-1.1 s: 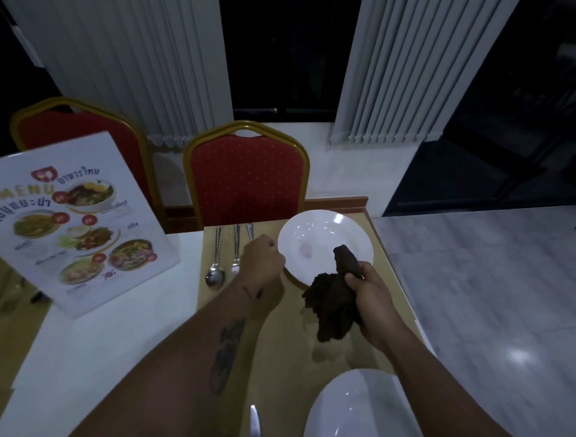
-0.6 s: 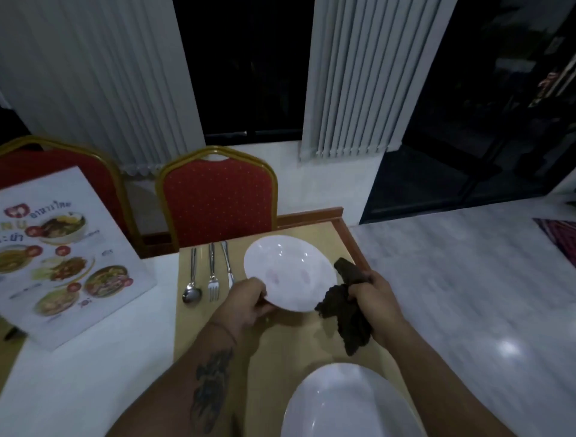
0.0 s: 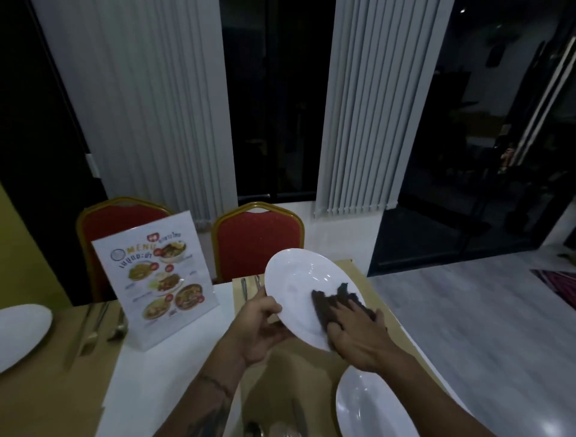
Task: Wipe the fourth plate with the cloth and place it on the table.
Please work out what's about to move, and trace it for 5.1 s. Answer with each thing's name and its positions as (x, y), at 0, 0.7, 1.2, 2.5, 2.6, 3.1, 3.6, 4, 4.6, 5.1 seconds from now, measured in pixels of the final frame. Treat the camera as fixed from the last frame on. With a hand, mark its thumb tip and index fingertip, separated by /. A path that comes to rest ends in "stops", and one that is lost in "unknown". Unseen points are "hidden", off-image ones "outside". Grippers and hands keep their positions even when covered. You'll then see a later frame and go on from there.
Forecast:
white round plate: (313, 298) (322, 293) (343, 300) (289, 291) (295, 292) (272, 274) (272, 258) (291, 298) (315, 308) (312, 309)
dark brown cloth: (337, 306) (335, 324) (342, 255) (345, 236) (336, 247) (316, 265) (298, 279) (353, 262) (310, 264) (313, 274)
left hand: (288, 310)/(294, 285) (293, 308)/(305, 270) (299, 299)/(325, 257) (257, 327)/(261, 266) (262, 328)/(267, 267) (247, 299)/(254, 249) (244, 296)/(253, 243) (279, 325)/(280, 289) (283, 249)/(304, 270) (277, 269)/(294, 271)
right hand: (329, 321)/(319, 290) (341, 331)/(321, 299) (326, 268)/(333, 221) (316, 241)/(343, 201) (299, 249)/(328, 206) (297, 286)/(306, 243) (290, 302)/(279, 257) (354, 280)/(352, 243) (296, 287)/(292, 234) (295, 288)/(301, 241)

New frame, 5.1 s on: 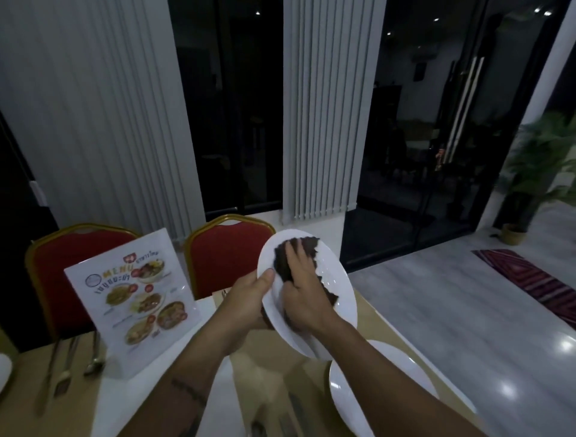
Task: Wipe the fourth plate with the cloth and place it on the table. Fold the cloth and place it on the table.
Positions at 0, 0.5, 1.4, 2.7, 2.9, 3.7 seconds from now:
white round plate: (308, 295) (271, 277) (304, 281) (290, 288) stops
dark brown cloth: (301, 268) (300, 301) (363, 315) outside outside outside
left hand: (272, 266)/(286, 267) (239, 278)/(238, 265) (304, 305)/(294, 306) (152, 436)/(164, 431) outside/(135, 429) outside
right hand: (288, 283)/(287, 241) (308, 327)/(290, 292) (367, 309)/(353, 304) outside (178, 434)/(169, 426) outside

